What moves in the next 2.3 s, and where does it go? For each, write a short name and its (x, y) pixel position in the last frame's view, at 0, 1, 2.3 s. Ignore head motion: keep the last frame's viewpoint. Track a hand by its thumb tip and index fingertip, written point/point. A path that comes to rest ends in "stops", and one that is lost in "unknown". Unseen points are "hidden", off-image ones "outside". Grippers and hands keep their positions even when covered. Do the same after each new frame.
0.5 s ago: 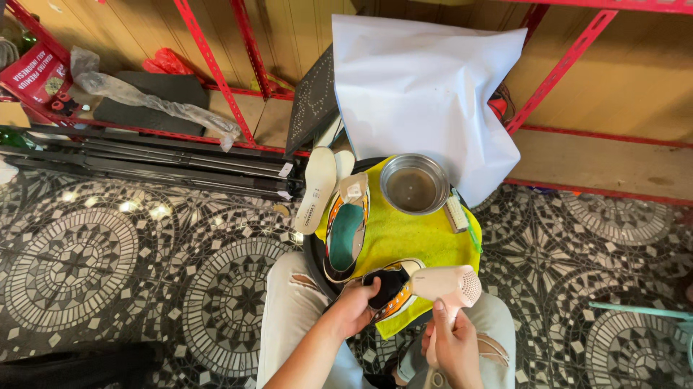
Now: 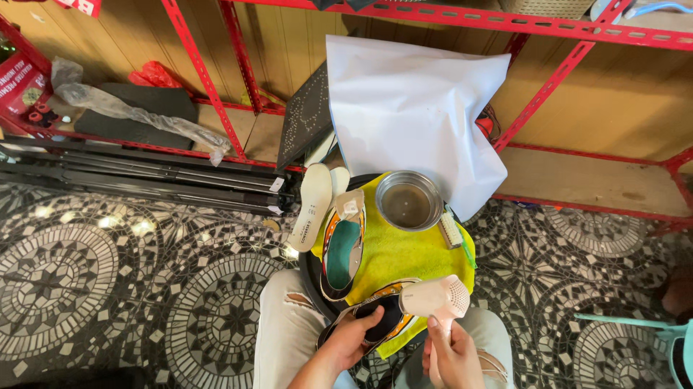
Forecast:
pale pink hair dryer: (439, 300) (436, 315) (450, 321)
left hand: (382, 307)/(382, 298) (375, 314)/(379, 307) (374, 323)/(383, 318)
right hand: (433, 317)/(434, 344) (430, 341)/(437, 368) (437, 348)/(444, 377)

